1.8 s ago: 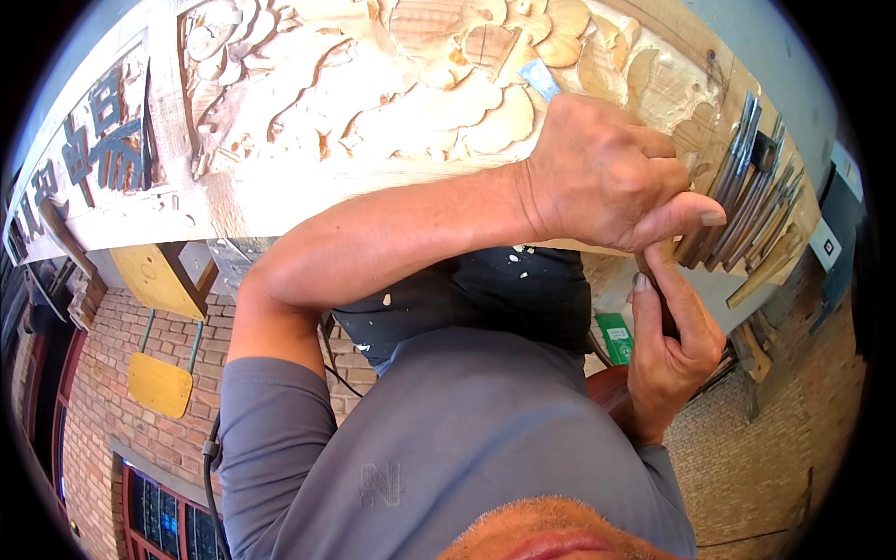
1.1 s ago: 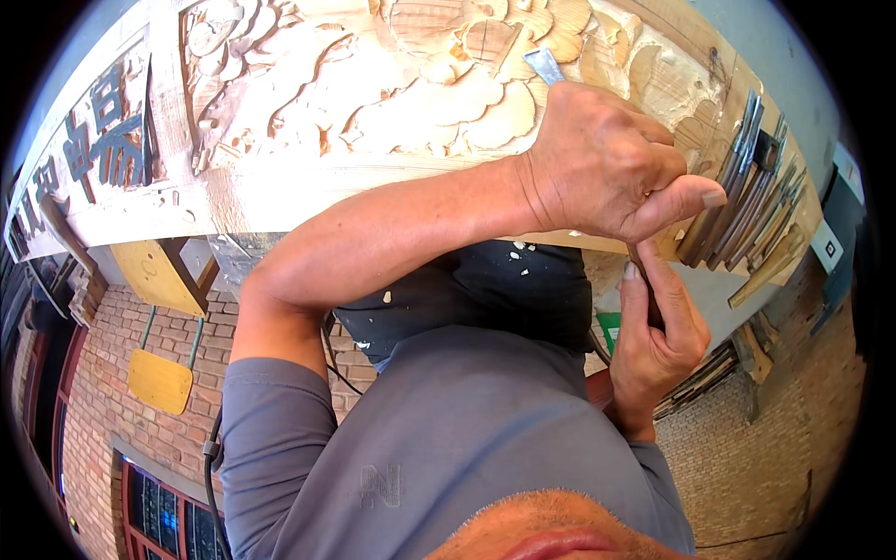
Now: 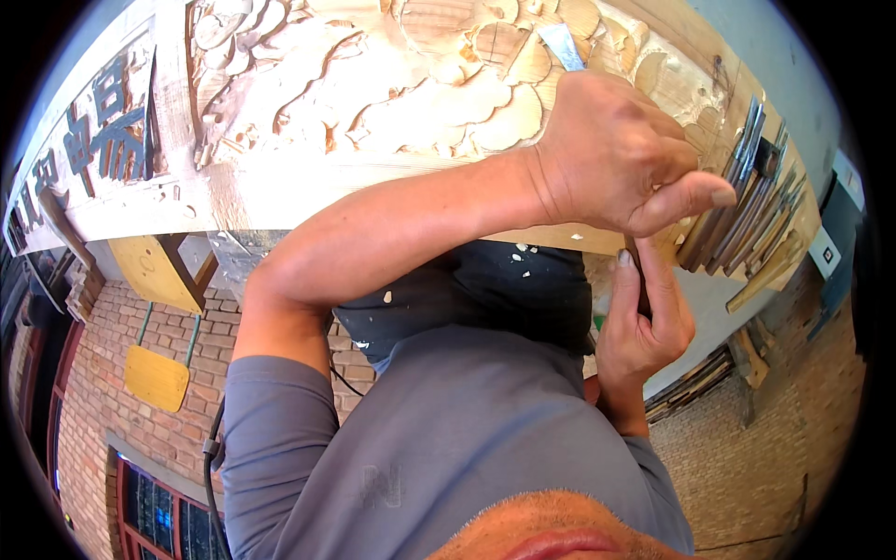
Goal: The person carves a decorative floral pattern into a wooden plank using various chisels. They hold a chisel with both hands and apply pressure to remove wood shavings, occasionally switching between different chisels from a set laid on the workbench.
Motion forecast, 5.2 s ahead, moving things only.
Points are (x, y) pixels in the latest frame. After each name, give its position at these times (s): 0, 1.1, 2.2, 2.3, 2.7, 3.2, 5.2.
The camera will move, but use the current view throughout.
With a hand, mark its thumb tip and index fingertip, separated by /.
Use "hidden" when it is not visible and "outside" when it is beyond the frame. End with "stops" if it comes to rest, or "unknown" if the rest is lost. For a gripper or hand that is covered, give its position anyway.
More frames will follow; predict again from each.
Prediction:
flat chisel with brown wooden handle: (613, 168) (653, 163) (662, 126) (662, 125) (661, 126) (660, 126) (650, 205)
left hand: (713, 189)/(649, 176) (699, 215)/(665, 173) (695, 157)/(674, 129) (695, 158)/(676, 131) (699, 170)/(673, 138) (711, 185)/(666, 143) (695, 262)/(664, 215)
right hand: (629, 256)/(640, 220) (707, 221)/(703, 184) (740, 172)/(722, 138) (741, 175)/(723, 141) (739, 187)/(723, 150) (728, 198)/(717, 159) (683, 268)/(689, 239)

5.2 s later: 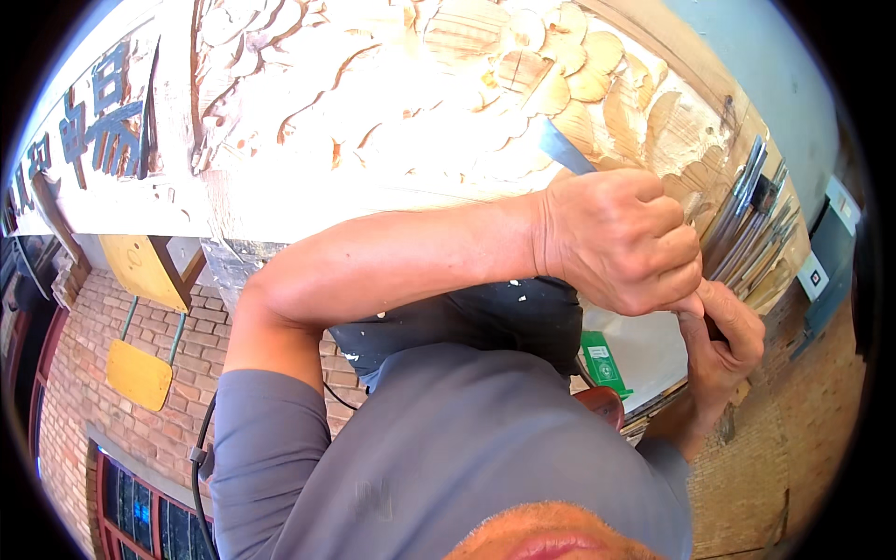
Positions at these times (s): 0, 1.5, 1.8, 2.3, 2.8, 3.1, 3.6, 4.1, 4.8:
flat chisel with brown wooden handle: (652, 242) (752, 369) (766, 323) (742, 256) (734, 240) (731, 236) (632, 47) (744, 337) (409, 240)
left hand: (691, 301)/(666, 255) (582, 235)/(577, 217) (584, 250)/(597, 236) (582, 218)/(583, 196) (588, 216)/(586, 194) (586, 216)/(583, 194) (563, 218)/(566, 200) (574, 227)/(583, 218) (235, 322)/(298, 245)
right hand: (677, 304)/(687, 278) (765, 363)/(746, 335) (833, 399)/(758, 334) unknown

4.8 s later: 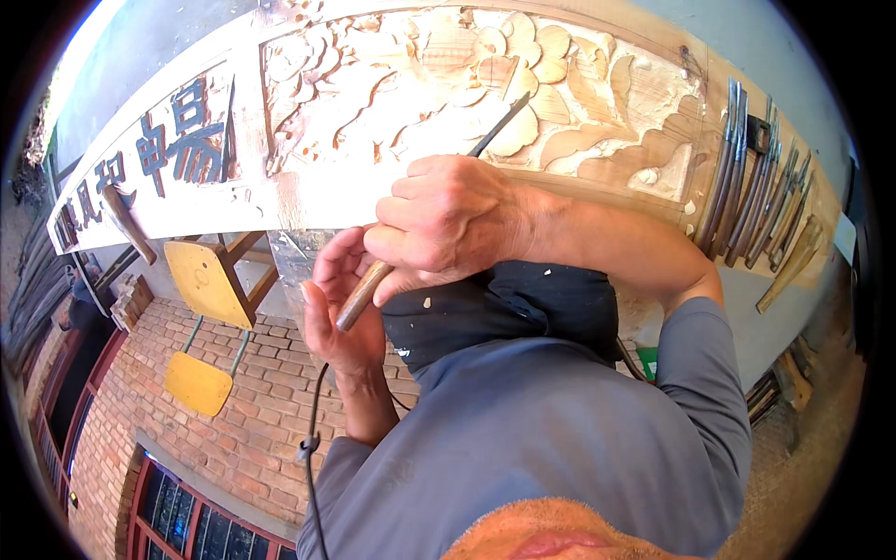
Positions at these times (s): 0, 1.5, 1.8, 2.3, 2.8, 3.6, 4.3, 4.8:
flat chisel with brown wooden handle: (431, 207) (515, 152) (498, 146) (677, 104) (832, 179) (699, 206) (444, 214) (448, 214)
left hand: (294, 282)/(349, 227) (372, 165)/(373, 170) (376, 163)/(371, 169) (353, 202)/(361, 195) (614, 314)/(618, 272) (438, 274)/(434, 249) (427, 297)/(445, 274) (425, 300)/(431, 274)
right hand: (394, 290)/(409, 243) (475, 191)/(525, 153) (453, 173)/(511, 146) (624, 97)/(645, 85) unknown

